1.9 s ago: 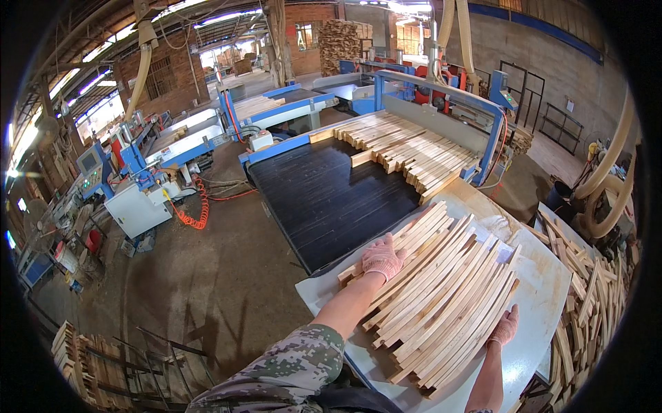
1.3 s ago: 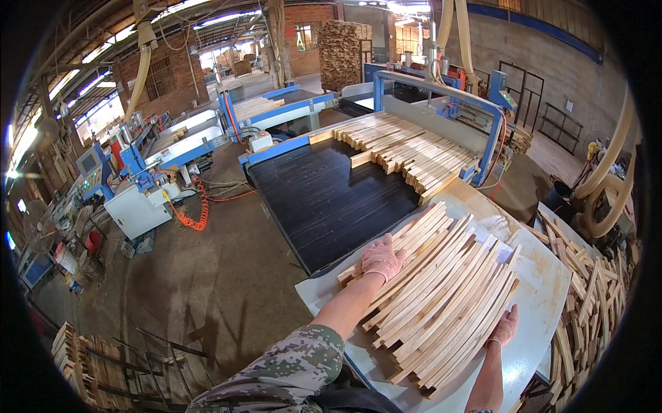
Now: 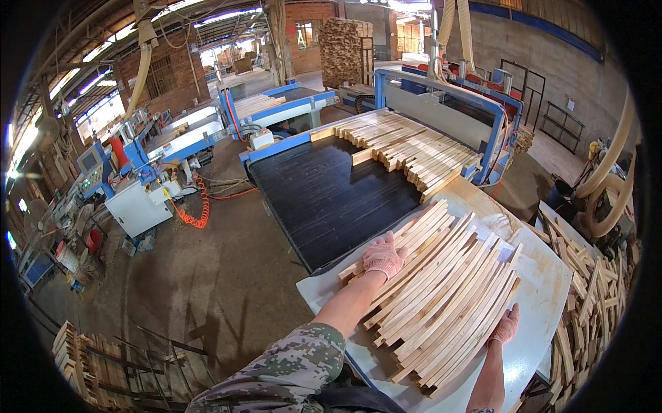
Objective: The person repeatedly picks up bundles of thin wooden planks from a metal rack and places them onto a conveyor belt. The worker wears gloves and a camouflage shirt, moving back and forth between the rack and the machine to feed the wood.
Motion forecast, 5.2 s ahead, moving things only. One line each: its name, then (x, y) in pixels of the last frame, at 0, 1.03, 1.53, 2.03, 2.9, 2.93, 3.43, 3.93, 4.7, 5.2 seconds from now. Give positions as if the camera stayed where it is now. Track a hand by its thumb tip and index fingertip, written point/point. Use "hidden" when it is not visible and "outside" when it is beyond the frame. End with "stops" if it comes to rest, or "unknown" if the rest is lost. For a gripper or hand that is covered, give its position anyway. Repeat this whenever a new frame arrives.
bundle of pale wooden planks: (437, 293) (439, 296) (435, 295) (434, 293) (433, 290) (432, 288) (426, 279) (421, 266) hidden hidden
left hand: (406, 248)/(387, 231) (408, 249)/(390, 232) (404, 249)/(388, 232) (403, 249)/(384, 230) (406, 258)/(393, 236) (405, 258)/(392, 236) (398, 252)/(384, 232) (410, 259)/(397, 243) (499, 412)/outside (434, 405)/(426, 403)
right hand: (505, 309)/(515, 305) (504, 312)/(516, 306) (507, 313)/(515, 308) (499, 323)/(505, 317) (475, 329)/(478, 335) (475, 327)/(477, 333) (460, 309)/(463, 306) (439, 295)/(441, 294) outside outside

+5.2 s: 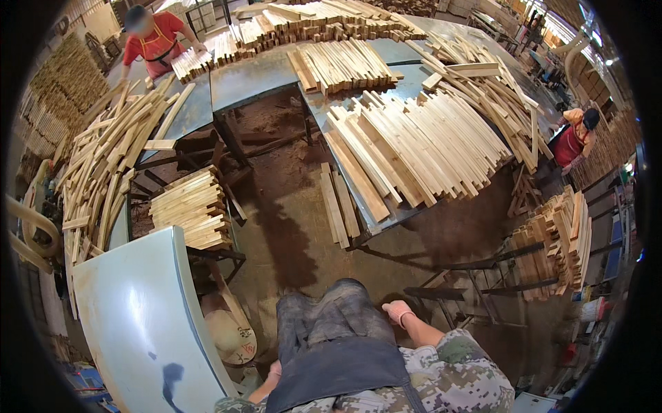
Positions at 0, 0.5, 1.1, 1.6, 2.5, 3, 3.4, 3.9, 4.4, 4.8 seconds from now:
wide bundle of pale wooden planks: (343, 65) (343, 65) (343, 65) (335, 63) (337, 65) (333, 66) (332, 63) (327, 66) (305, 56) (256, 54)
left hand: (282, 350)/(290, 354) (254, 278)/(258, 284) (251, 134)/(252, 137) (301, 87)/(295, 93) (302, 83)/(291, 83) (293, 81)/(280, 80) (297, 72)/(292, 78) (298, 72)/(296, 78) (275, 61)/(271, 70) (233, 76)/(224, 82)
right hand: (382, 308)/(387, 315) (364, 250)/(361, 246) (339, 81)/(343, 84) (381, 66)/(393, 69) (375, 62)/(380, 70) (368, 65)/(373, 78) (364, 67)/(370, 77) (366, 69)/(368, 77) (347, 58)/(348, 63) (302, 36)/(304, 41)

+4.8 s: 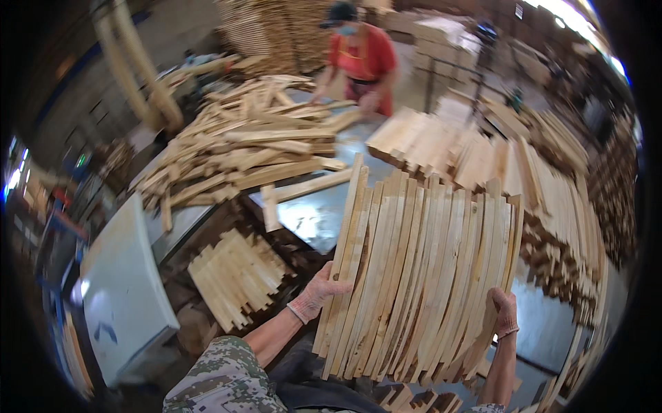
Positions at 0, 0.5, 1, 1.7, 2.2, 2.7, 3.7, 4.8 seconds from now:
wide bundle of pale wooden planks: (419, 274) (182, 307) (148, 338) (116, 319) (95, 341) (93, 349) stops
left hand: (351, 287)/(349, 265) (165, 341)/(165, 323) (133, 365)/(140, 361) (99, 321)/(96, 324) (86, 346)/(81, 348) (84, 354)/(78, 351) (92, 355)/(87, 344) (92, 353)/(88, 343)
right hand: (495, 291)/(491, 296) (265, 268)/(275, 272) (162, 289)/(171, 289) (130, 286)/(135, 290) (96, 325)/(100, 323) (93, 337)/(99, 324) (93, 334)/(90, 320) (93, 335)/(93, 328)

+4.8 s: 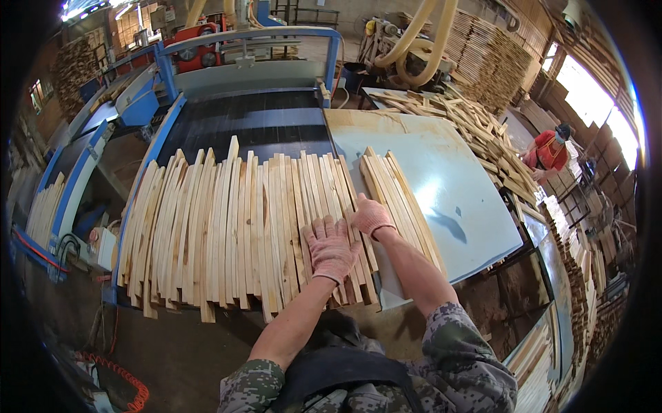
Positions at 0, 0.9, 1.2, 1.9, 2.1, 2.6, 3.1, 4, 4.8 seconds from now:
wide bundle of pale wooden planks: (302, 229) (299, 234) (299, 234) (298, 232) (299, 225) (286, 117) stops
small bundle of pale planks: (400, 212) (391, 221) (392, 217) (401, 224) stops
single wooden plank: hidden hidden hidden hidden hidden (377, 226) (376, 223) (327, 239) (328, 232)
left hand: (357, 241)/(340, 219) (243, 274)/(235, 251) (144, 302)/(133, 290) (106, 261)/(91, 247) (99, 258)/(86, 249) (217, 367)/(220, 370) (239, 345)/(241, 346) (331, 274)/(334, 267) (331, 275)/(331, 266)
right hand: (356, 212)/(363, 204) (395, 217)/(402, 197) (383, 222)/(388, 207) (353, 237)/(368, 222) (339, 253)/(361, 233) (347, 310)/(357, 290) (394, 285)/(409, 265) (353, 304)/(360, 283) (364, 303)/(369, 282)

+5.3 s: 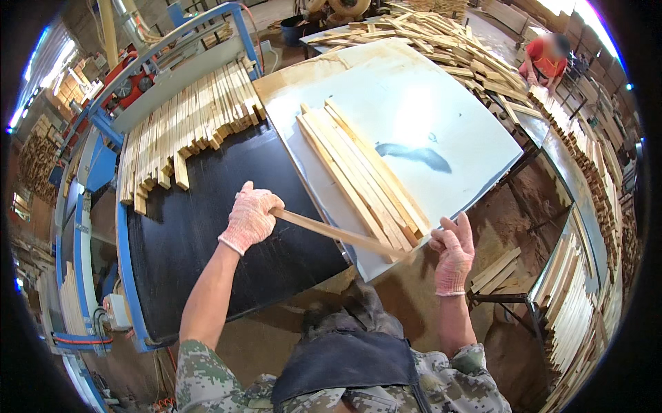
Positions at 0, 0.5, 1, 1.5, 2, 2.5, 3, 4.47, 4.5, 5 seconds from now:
small bundle of pale planks: (364, 179) (364, 179) (364, 179) (365, 162) (361, 169) stops
single wooden plank: (326, 229) (340, 209) (340, 197) (348, 180) (343, 182) hidden hidden hidden hidden hidden
left hand: (271, 212)/(277, 210) (311, 163)/(316, 154) (349, 211)/(334, 196) (366, 194)/(347, 178) (348, 232)/(342, 212) (319, 326)/(327, 324) (288, 321)/(278, 322) unknown
right hand: (450, 231)/(462, 213) (458, 218)/(464, 202) (409, 187)/(410, 173) (402, 179)/(395, 167) (447, 207)/(449, 198) (367, 331)/(365, 331) (316, 408)/(318, 406) outside outside unknown

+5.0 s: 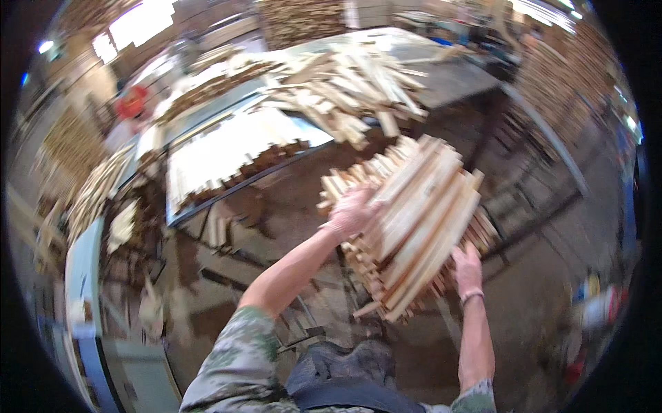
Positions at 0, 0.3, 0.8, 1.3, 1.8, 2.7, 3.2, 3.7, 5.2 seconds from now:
bundle of pale and reddish planks: (416, 222) (410, 230) (407, 225) (365, 215) (179, 310) (119, 403) (110, 404) (112, 405) hidden
left hand: (383, 203)/(369, 183) (394, 183)/(377, 180) (399, 194)/(385, 181) (341, 213)/(322, 180) (166, 386)/(129, 350) outside unknown
right hand: (456, 247)/(456, 251) (449, 238)/(451, 251) (436, 241)/(441, 244) (406, 250)/(415, 243) (231, 337)/(231, 316) (118, 387)/(120, 381) (103, 388)/(106, 383) (102, 391)/(105, 386) (122, 410)/(127, 412)

